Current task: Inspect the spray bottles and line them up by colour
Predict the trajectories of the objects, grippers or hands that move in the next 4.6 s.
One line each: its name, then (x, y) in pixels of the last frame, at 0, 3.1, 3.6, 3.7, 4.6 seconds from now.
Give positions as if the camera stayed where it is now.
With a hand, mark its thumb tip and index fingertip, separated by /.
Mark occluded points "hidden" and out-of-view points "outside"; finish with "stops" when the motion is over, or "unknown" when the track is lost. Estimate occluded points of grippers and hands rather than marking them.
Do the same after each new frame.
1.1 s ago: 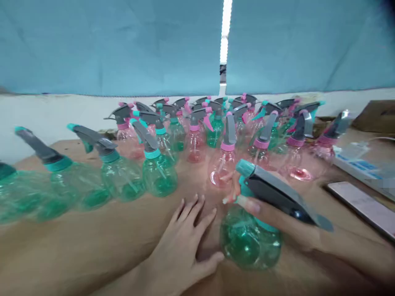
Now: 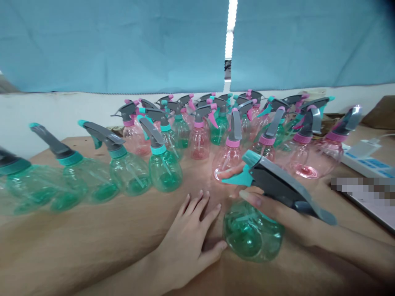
green spray bottle: (256, 222) hidden (258, 212) stops

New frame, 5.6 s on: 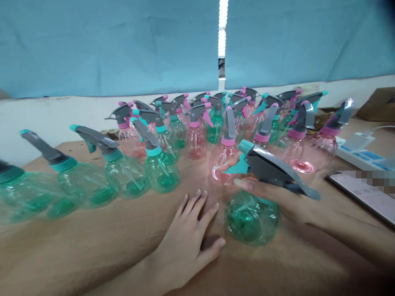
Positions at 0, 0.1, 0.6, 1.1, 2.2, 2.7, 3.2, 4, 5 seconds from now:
right hand: (239, 185)/(234, 186) (237, 183)/(230, 180) (235, 186)/(221, 166) (235, 185)/(219, 166) (237, 185)/(224, 178) (242, 184)/(235, 190) (241, 181)/(234, 181) unknown

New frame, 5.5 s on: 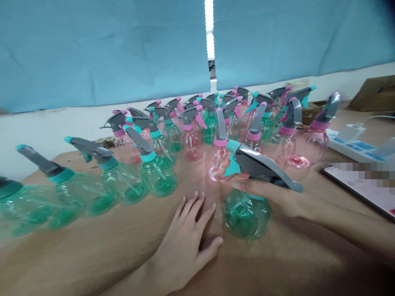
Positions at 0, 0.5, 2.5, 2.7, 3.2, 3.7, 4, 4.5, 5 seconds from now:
green spray bottle: (249, 206) hidden (237, 203) (216, 197) (189, 174) (189, 167) stops
left hand: (219, 240)/(216, 207) (218, 240)/(216, 207) (242, 277)/(233, 243) outside/(248, 268) outside/(247, 267) outside/(243, 261) (244, 291)/(240, 255) (226, 263)/(235, 241) (218, 245)/(229, 235)

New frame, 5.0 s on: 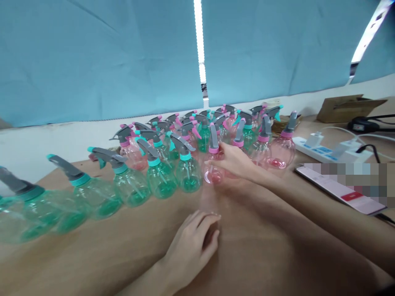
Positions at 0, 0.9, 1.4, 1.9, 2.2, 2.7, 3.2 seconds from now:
pink spray bottle: (214, 162) (247, 218) (272, 205) (243, 198) (242, 175) (243, 176) (238, 176)
left hand: (214, 232)/(223, 223) (247, 241)/(230, 187) unknown
right hand: (209, 161)/(216, 155) (246, 212)/(230, 194) (234, 180)/(232, 170) unknown

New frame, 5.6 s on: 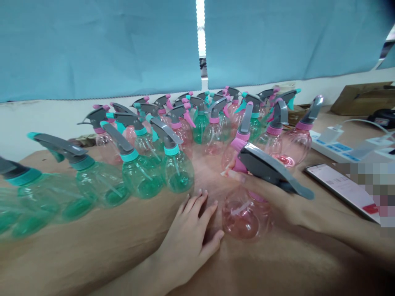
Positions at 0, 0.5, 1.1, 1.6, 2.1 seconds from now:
pink spray bottle: hidden hidden (251, 207) (247, 206) (240, 204)

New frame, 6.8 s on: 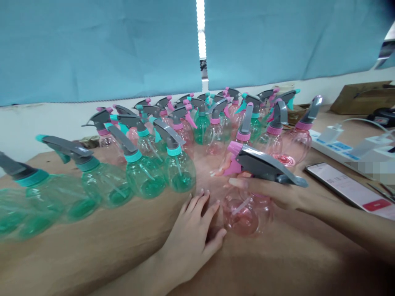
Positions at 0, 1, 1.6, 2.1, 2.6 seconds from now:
pink spray bottle: (249, 206) (237, 203) stops
right hand: (228, 184)/(234, 189) (224, 178)/(231, 186) (223, 179)/(227, 186) (227, 174)/(231, 179) (221, 179)/(224, 184)

